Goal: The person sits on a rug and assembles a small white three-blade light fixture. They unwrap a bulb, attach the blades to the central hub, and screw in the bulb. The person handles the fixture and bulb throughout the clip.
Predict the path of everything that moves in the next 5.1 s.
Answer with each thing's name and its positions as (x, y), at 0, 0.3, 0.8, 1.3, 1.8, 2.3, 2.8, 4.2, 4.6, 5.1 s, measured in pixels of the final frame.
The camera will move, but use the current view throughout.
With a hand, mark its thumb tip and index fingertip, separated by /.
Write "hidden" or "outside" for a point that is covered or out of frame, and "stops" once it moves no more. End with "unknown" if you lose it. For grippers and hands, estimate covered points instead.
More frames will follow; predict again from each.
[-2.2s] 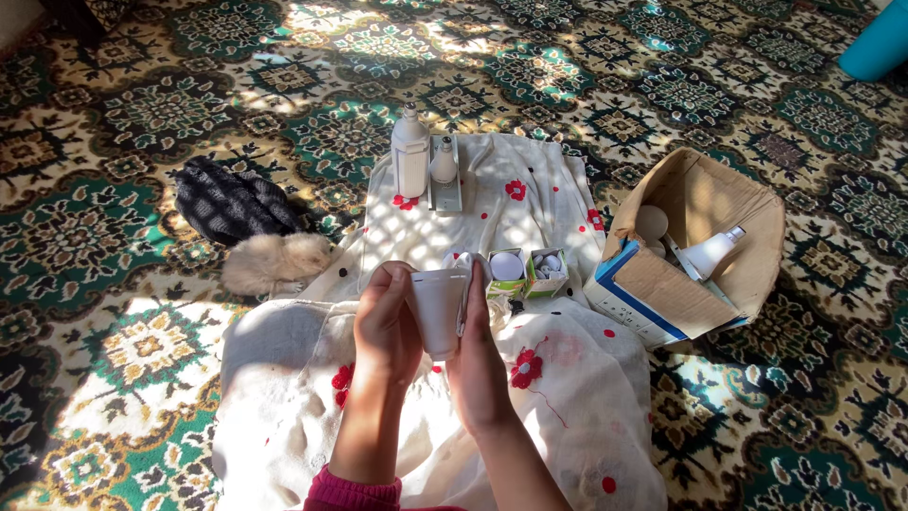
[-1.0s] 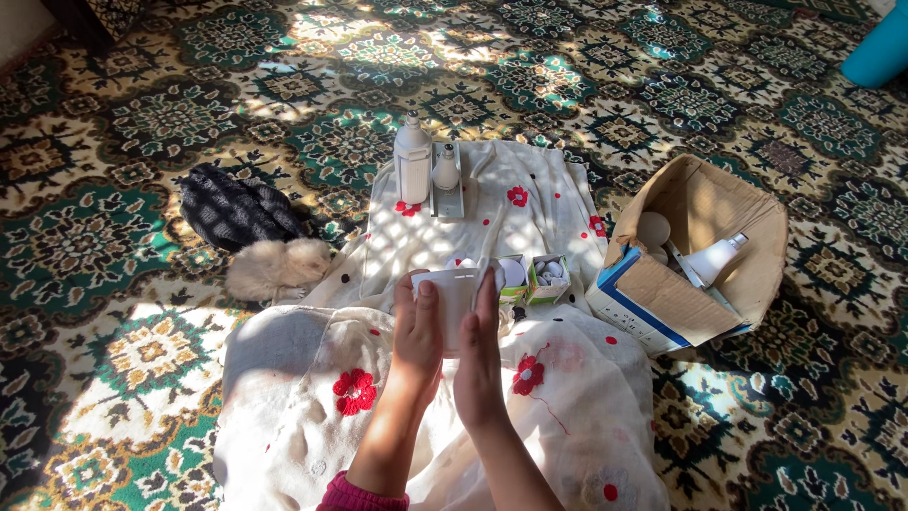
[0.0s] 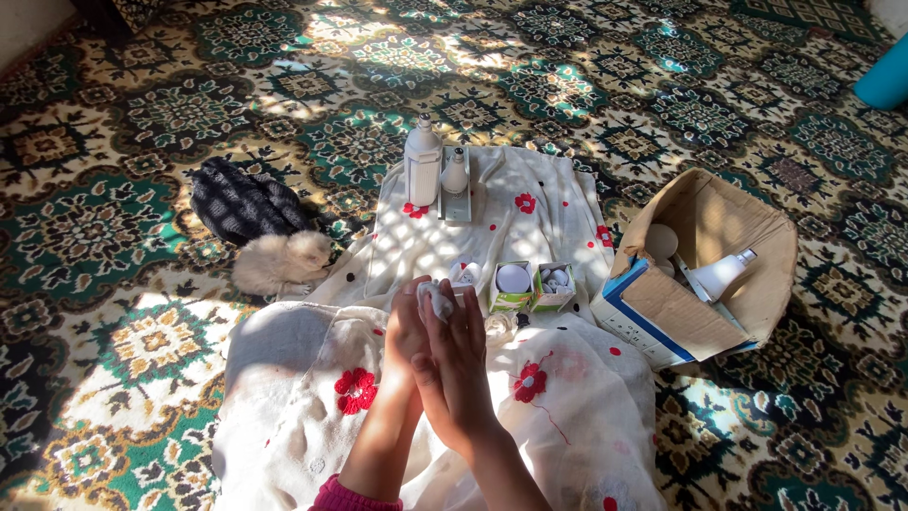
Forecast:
white cone-shaped bulb housing: (423, 312) (452, 321) (454, 318) (457, 315) (455, 308) (458, 303) (451, 300) (444, 299) (443, 310) (442, 315)
small white wipe: (437, 299) (499, 288) (501, 289) (505, 291) (494, 289) (484, 295) (479, 287) (516, 336) (513, 329) (491, 322)
left hand: (423, 291)/(433, 280) (414, 295)/(446, 286) (413, 292)/(449, 277) (436, 298)/(452, 285) (450, 307)/(435, 271) (450, 309)/(438, 282) (443, 305)/(428, 276) (415, 300)/(426, 290) stops
right hand: (414, 356)/(430, 295) (478, 325)/(495, 281) (478, 334)/(497, 286) (469, 336)/(497, 287) (481, 327)/(484, 289) (501, 317)/(483, 295) (464, 336)/(477, 296) (493, 327)/(496, 317) (501, 324)/(499, 311) (494, 333)/(484, 312)

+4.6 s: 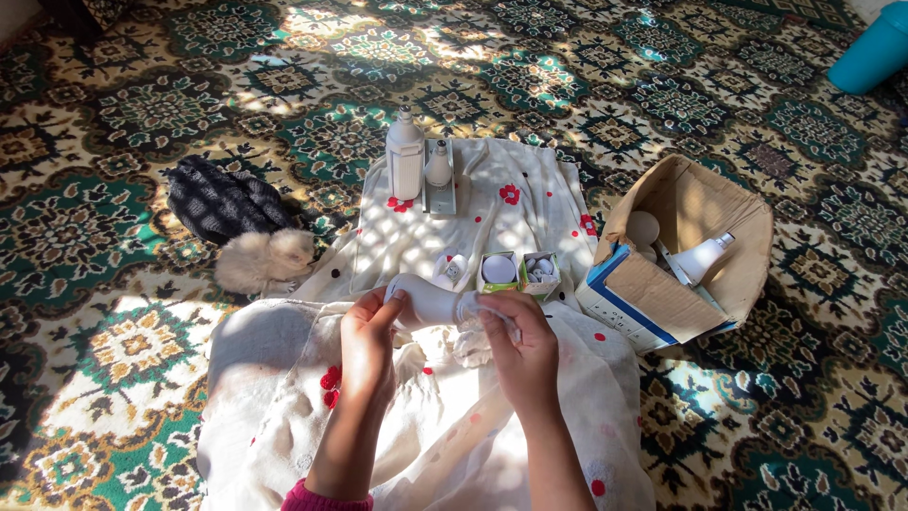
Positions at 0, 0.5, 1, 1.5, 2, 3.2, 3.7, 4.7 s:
white cone-shaped bulb housing: (427, 302) (426, 308) (425, 304) (428, 304) (415, 299) (422, 311) (435, 321) (428, 319)
small white wipe: (497, 319) (475, 313) (475, 312) (475, 310) (458, 307) (468, 343) (457, 370) hidden
left hand: (400, 292)/(411, 286) (393, 290)/(410, 290) (394, 290)/(406, 289) (404, 293)/(407, 283) (387, 291)/(393, 287) (390, 296)/(404, 299) (405, 297)/(430, 289) (385, 299)/(421, 302)
right hand: (485, 315)/(483, 302) (478, 324)/(468, 304) (461, 319)/(467, 297) (473, 315)/(469, 300) (467, 320)/(465, 310) (472, 331)/(467, 326) (471, 325)/(457, 311) (430, 362)/(419, 335)

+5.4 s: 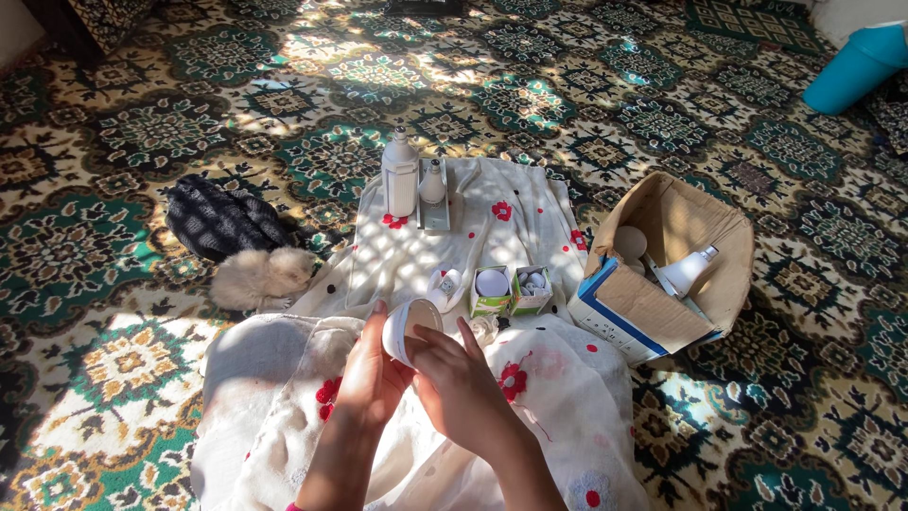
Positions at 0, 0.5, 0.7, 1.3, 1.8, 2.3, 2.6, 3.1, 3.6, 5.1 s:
white cone-shaped bulb housing: (411, 329) (406, 329) (403, 330) (411, 328) (407, 333) (416, 321) (411, 357) (415, 355) (409, 341) (422, 311)
small white wipe: hidden (449, 333) (441, 342) (418, 369) (430, 339) (436, 350) (435, 357) (421, 380) hidden hidden
white cloth rag: (482, 329) (482, 329) (482, 329) (482, 329) (482, 329) (482, 329) (482, 329) (482, 329) (463, 343) (508, 342)
left hand: (379, 307)/(411, 313) (367, 307)/(402, 313) (366, 306)/(404, 316) (371, 304)/(404, 312) (364, 313)/(401, 315) (371, 312)/(403, 315) (383, 315)/(419, 319) (389, 325)/(413, 333) (382, 318)/(400, 322) (407, 313)/(430, 323)
right hand: (423, 378)/(410, 356) (449, 340)/(454, 328) (425, 373)/(409, 340) (422, 384)/(416, 356) (433, 350)/(438, 338) (434, 355)/(429, 342) (436, 360)/(432, 348) (434, 378)/(421, 369) (441, 381)/(456, 338) (536, 308)/(520, 321)

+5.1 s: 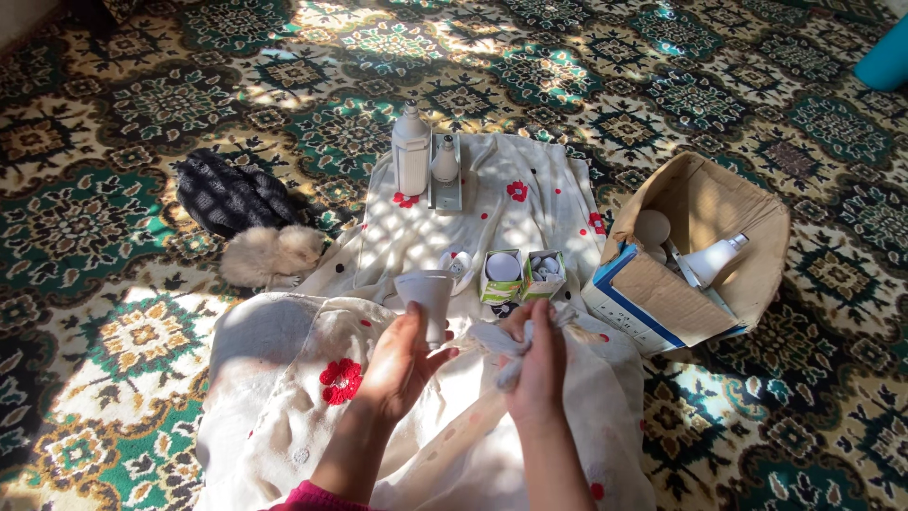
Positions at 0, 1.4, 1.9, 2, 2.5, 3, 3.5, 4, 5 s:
white cone-shaped bulb housing: (426, 302) (449, 316) (455, 333) (436, 338) (427, 325) (452, 334) (423, 336) (419, 339) (446, 310)
white cloth rag: (514, 341) (508, 351) (504, 347) (506, 348) (474, 350) (495, 345) (491, 358) (464, 339) (473, 363)
left hand: (409, 304)/(434, 314) (442, 328)/(459, 342) (449, 343)/(465, 356) (457, 357)/(429, 306) (442, 341)/(436, 307) (438, 350)/(453, 331) (433, 334)/(426, 308) (399, 317)/(421, 303) (435, 339)/(437, 337)
right hand: (547, 304)/(529, 318) (487, 317)/(488, 306) (491, 314)/(481, 300) (463, 320)/(458, 310) (437, 335)/(426, 315) (506, 321)/(496, 307) (515, 314)/(509, 311) (445, 331)/(444, 307) (470, 342)/(477, 335)

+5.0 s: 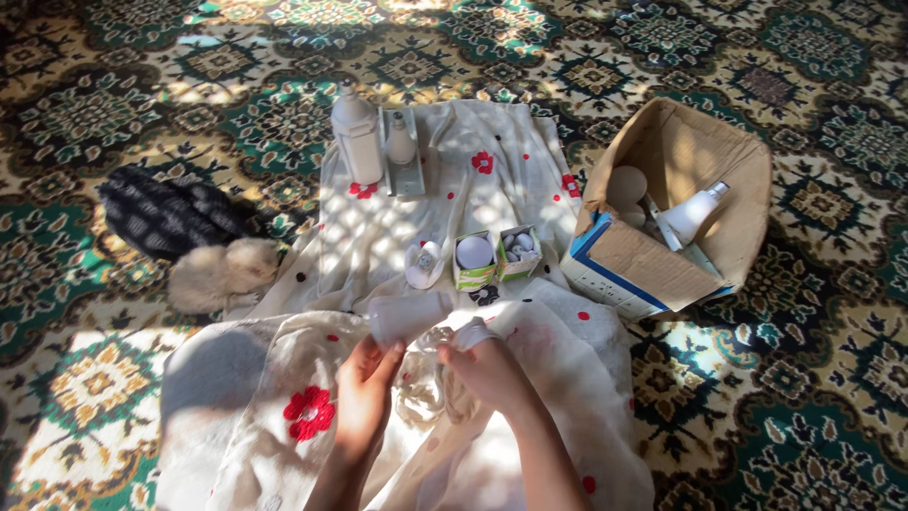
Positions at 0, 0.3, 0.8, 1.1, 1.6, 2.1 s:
white cone-shaped bulb housing: (407, 315) (462, 311) (646, 206) hidden hidden hidden
white cloth rag: (450, 358) (427, 374) stops
white folding-blade light bulb: (423, 264) (423, 264) (423, 264) (423, 264) (423, 264) (412, 285)
left hand: (398, 348)/(402, 345) (441, 338)/(442, 316) (527, 313)/(513, 277) (470, 312)/(460, 286) (378, 308)/(367, 290) (386, 293)/(379, 282)
right hand: (435, 347)/(443, 337) (489, 326)/(505, 282) (652, 216)/(659, 197) (646, 207)/(655, 187) (399, 290)/(397, 244) (410, 298)/(421, 268)

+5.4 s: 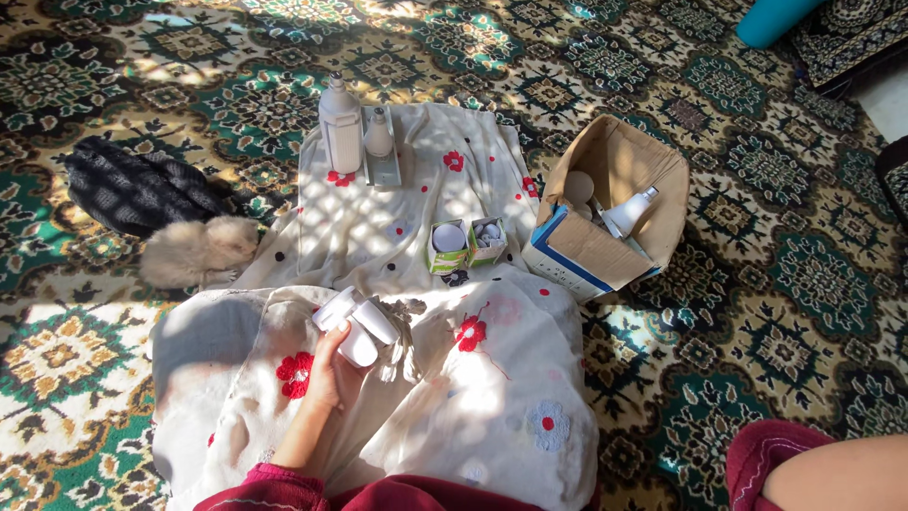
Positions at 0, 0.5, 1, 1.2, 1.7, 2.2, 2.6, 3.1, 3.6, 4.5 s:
white cloth rag: (399, 336) (399, 336) (399, 336) (399, 336) (425, 336) (400, 343) (422, 318) (415, 320) (410, 333) (456, 222)
white folding-blade light bulb: (355, 325) (357, 328) (363, 325) (377, 320) (387, 331) (391, 351) (402, 350) (397, 351) (394, 351) (407, 231)
left hand: (343, 325)/(355, 305) (346, 324)/(353, 302) (351, 327)/(367, 305) (362, 325)/(375, 293) (406, 354)/(379, 309) (410, 361)/(394, 323) (414, 372)/(400, 322) (415, 369)/(398, 323) (413, 368)/(401, 328) (427, 268)/(394, 191)

